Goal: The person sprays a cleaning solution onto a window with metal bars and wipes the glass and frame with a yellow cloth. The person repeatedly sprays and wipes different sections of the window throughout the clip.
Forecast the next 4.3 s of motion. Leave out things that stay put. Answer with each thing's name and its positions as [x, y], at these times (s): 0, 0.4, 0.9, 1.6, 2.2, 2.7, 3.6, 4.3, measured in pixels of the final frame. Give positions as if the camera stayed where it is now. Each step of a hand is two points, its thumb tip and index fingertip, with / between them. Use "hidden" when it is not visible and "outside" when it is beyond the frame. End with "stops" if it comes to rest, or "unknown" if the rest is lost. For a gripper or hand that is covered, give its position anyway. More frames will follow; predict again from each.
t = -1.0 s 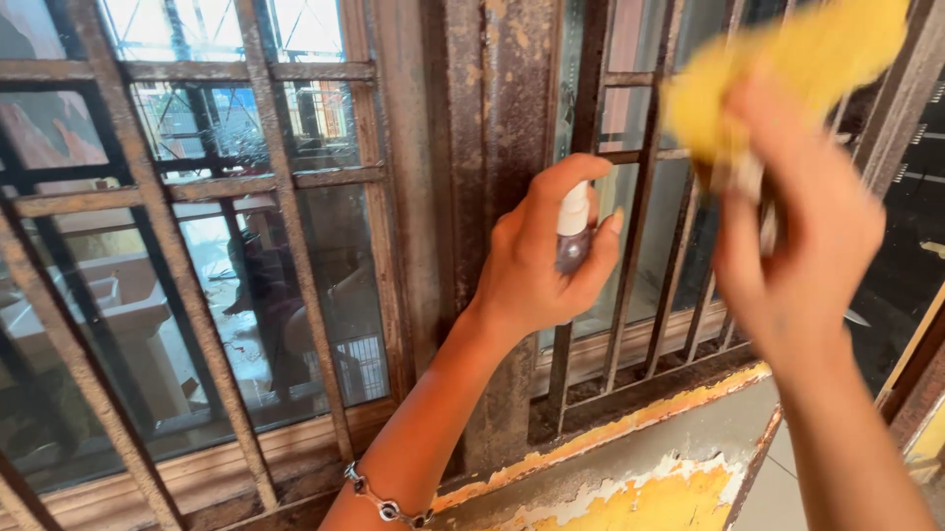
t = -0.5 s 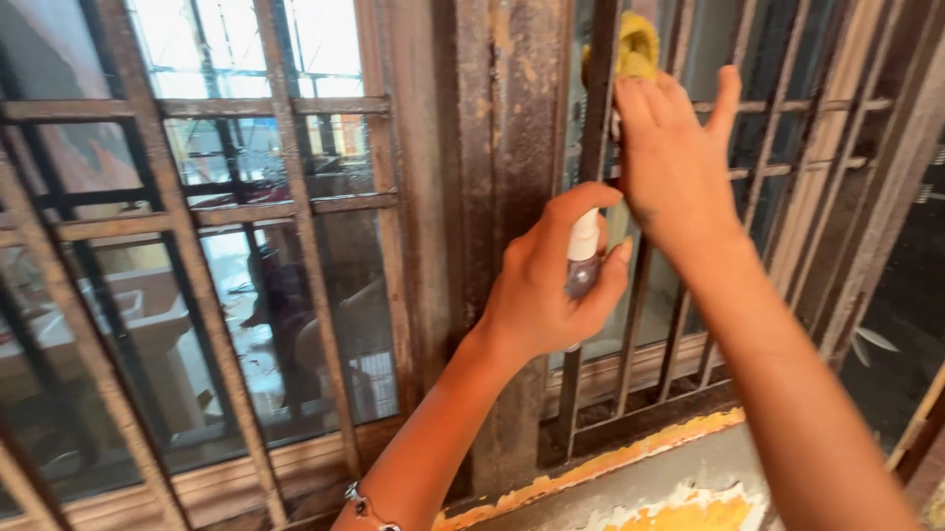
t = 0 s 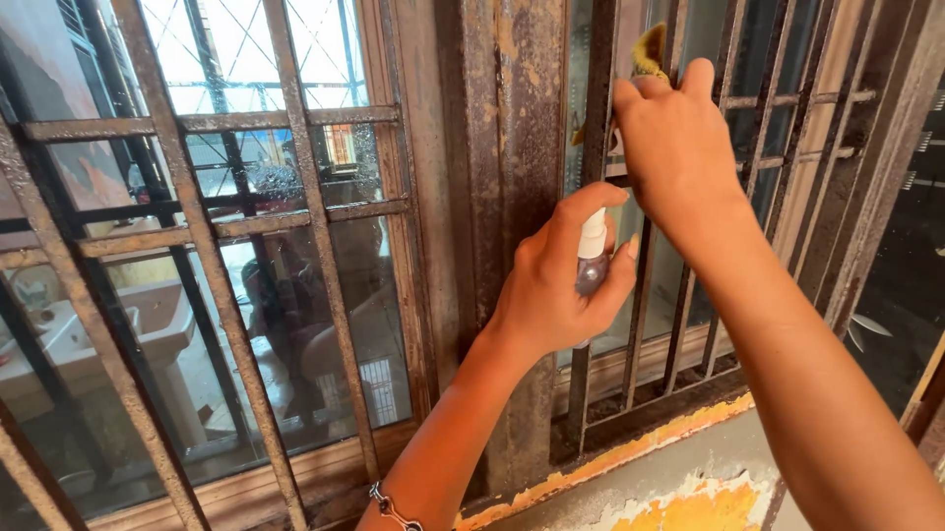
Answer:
small spray bottle with white nozzle: [591, 267] [581, 269] [579, 269] [580, 269] [584, 277] [588, 281] [589, 278] [606, 279]
yellow cloth: [647, 59] [673, 61] [592, 82] [632, 148] [638, 153] [620, 162] [630, 165] [671, 183]
left hand: [630, 247]/[618, 190] [623, 249]/[606, 198] [619, 248]/[600, 195] [621, 249]/[607, 192] [625, 263]/[615, 204] [628, 266]/[621, 209] [627, 263]/[618, 204] [644, 264]/[634, 202]
right hand: [655, 141]/[633, 108] [668, 109]/[645, 60] [624, 125]/[603, 27] [615, 215]/[619, 162] [642, 217]/[629, 167] [639, 208]/[621, 160] [686, 196]/[639, 158] [666, 245]/[657, 198]

